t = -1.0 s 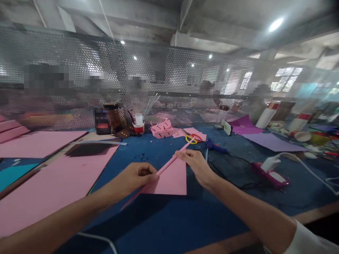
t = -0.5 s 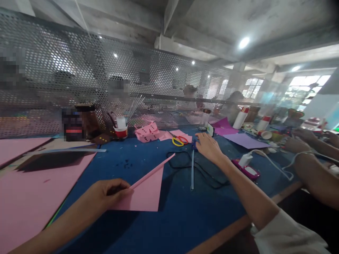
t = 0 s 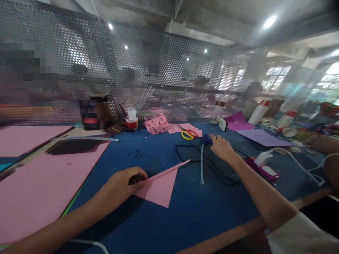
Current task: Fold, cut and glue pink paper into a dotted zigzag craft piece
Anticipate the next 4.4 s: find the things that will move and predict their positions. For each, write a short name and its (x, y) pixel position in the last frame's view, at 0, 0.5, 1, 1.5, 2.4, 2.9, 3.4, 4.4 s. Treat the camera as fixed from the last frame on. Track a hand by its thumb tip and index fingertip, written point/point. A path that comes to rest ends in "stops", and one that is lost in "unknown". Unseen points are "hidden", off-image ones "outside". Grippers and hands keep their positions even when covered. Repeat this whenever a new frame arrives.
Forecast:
pink folded paper triangle: (160, 186) (158, 190) stops
blue hot glue gun: (207, 140) (205, 130) (170, 172) (166, 180) (165, 181) (168, 179) (171, 177) (179, 172)
left hand: (149, 180)/(147, 182) (135, 191)/(138, 186) (132, 189)/(135, 190) (134, 188)/(135, 190) (134, 187)/(139, 188) stops
right hand: (213, 145)/(212, 136) (202, 136)/(204, 134) (169, 182)/(171, 181) (167, 189)/(168, 184) (168, 187)/(166, 184) (171, 185)/(173, 184) (174, 182)/(179, 184) (184, 176)/(190, 177)

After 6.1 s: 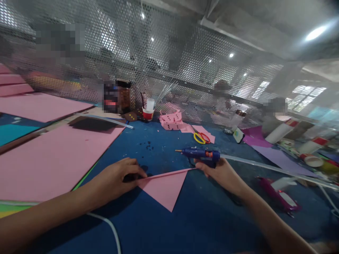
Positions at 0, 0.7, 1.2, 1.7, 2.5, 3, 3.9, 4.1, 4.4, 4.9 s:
blue hot glue gun: (203, 155) (222, 155) (224, 157) stops
left hand: (142, 179)/(146, 180) (143, 177)/(145, 180) (141, 174)/(147, 178) (135, 176)/(144, 179) (134, 182)/(151, 179) (145, 175)/(151, 182) (159, 171)/(153, 173) (159, 171)/(153, 173) (158, 172)/(153, 174) (154, 174)/(154, 175)
right hand: (196, 163)/(195, 163) (225, 160)/(226, 156) (176, 174)/(174, 176) (182, 180)/(176, 179) (181, 179)/(176, 179) (170, 170)/(173, 173) (166, 173)/(170, 173) (166, 173)/(170, 173) (170, 174)/(170, 173) (176, 173)/(170, 173)

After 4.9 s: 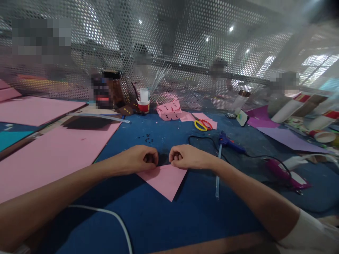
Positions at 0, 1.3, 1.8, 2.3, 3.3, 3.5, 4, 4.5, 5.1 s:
red and yellow scissors: (201, 123) (202, 122) (212, 118) (176, 149) (182, 147) (187, 147) (188, 147) (178, 149) (174, 151)
left hand: (155, 166)/(155, 167) (152, 166)/(157, 167) (154, 167)/(156, 167) (155, 167)/(155, 168) (155, 168)/(156, 168) (155, 167)/(156, 168) (156, 167)/(156, 168) (153, 167)/(156, 167) (141, 169)/(141, 170)
right hand: (177, 163)/(172, 163) (199, 119)/(202, 117) (202, 117)/(201, 125) (164, 156)/(170, 156) (171, 154)/(178, 154) (176, 153)/(182, 152) (176, 153)/(182, 153) (167, 156)/(173, 155) (165, 157)/(173, 157)

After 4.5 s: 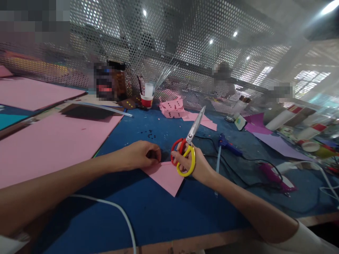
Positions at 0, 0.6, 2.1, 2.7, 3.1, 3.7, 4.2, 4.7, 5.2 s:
red and yellow scissors: (186, 147) (185, 147) (166, 148) (168, 148) (176, 147) (190, 147) (192, 146) (195, 145) (206, 132)
left hand: (157, 162)/(159, 163) (144, 164)/(143, 165) (145, 164)/(143, 164) (145, 164)/(143, 164) (143, 164)/(143, 165) (142, 164)/(141, 164) (143, 163)/(140, 164) stops
right hand: (172, 153)/(177, 153) (170, 153)/(177, 154) (147, 157)/(156, 155) (149, 157)/(157, 156) (159, 154)/(167, 155) (176, 152)/(181, 156) (180, 152)/(185, 155) (183, 150)/(188, 155) (197, 138)/(199, 137)

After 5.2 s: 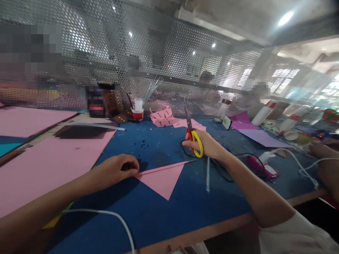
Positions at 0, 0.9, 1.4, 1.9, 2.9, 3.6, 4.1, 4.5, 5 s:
pink folded paper triangle: (162, 179) (162, 174) (159, 156) (161, 169) (157, 184) (156, 185) (154, 187) (153, 189) (152, 191)
red and yellow scissors: (192, 135) (198, 128) (192, 131) stops
left hand: (139, 171)/(137, 173) (141, 170)/(142, 171) (141, 161)/(140, 165) (142, 166)/(142, 169) (140, 170)/(144, 172) (143, 171)/(146, 174) (142, 171)/(145, 176) stops
right hand: (183, 142)/(187, 141) (198, 127)/(200, 124) (189, 124)/(192, 121) (164, 152)/(161, 150) (163, 164)/(162, 169) (161, 165)/(161, 170) (159, 168)/(157, 173) (155, 171)/(154, 174) (153, 173)/(154, 175)

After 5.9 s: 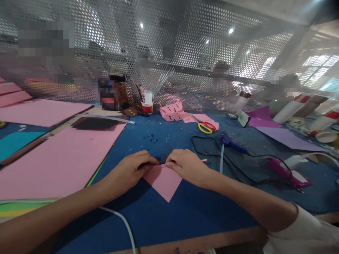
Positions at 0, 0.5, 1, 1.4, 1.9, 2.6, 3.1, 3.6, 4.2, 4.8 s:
pink folded paper triangle: (165, 179) (163, 178) (162, 178) (161, 178) (162, 176) (162, 173) stops
left hand: (150, 165)/(158, 167) (151, 164)/(156, 168) (150, 167)/(158, 171) (154, 178)/(158, 174) (154, 184)/(157, 172) (155, 176)/(159, 170) (157, 176)/(158, 170) (156, 182)/(159, 177) (152, 187)/(159, 178) (153, 187)/(158, 179)
right hand: (169, 162)/(168, 166) (168, 209)/(169, 190) (168, 204)/(169, 188) (168, 202)/(168, 187) (166, 192)/(167, 182) (171, 175)/(170, 170) (172, 180)/(169, 176) stops

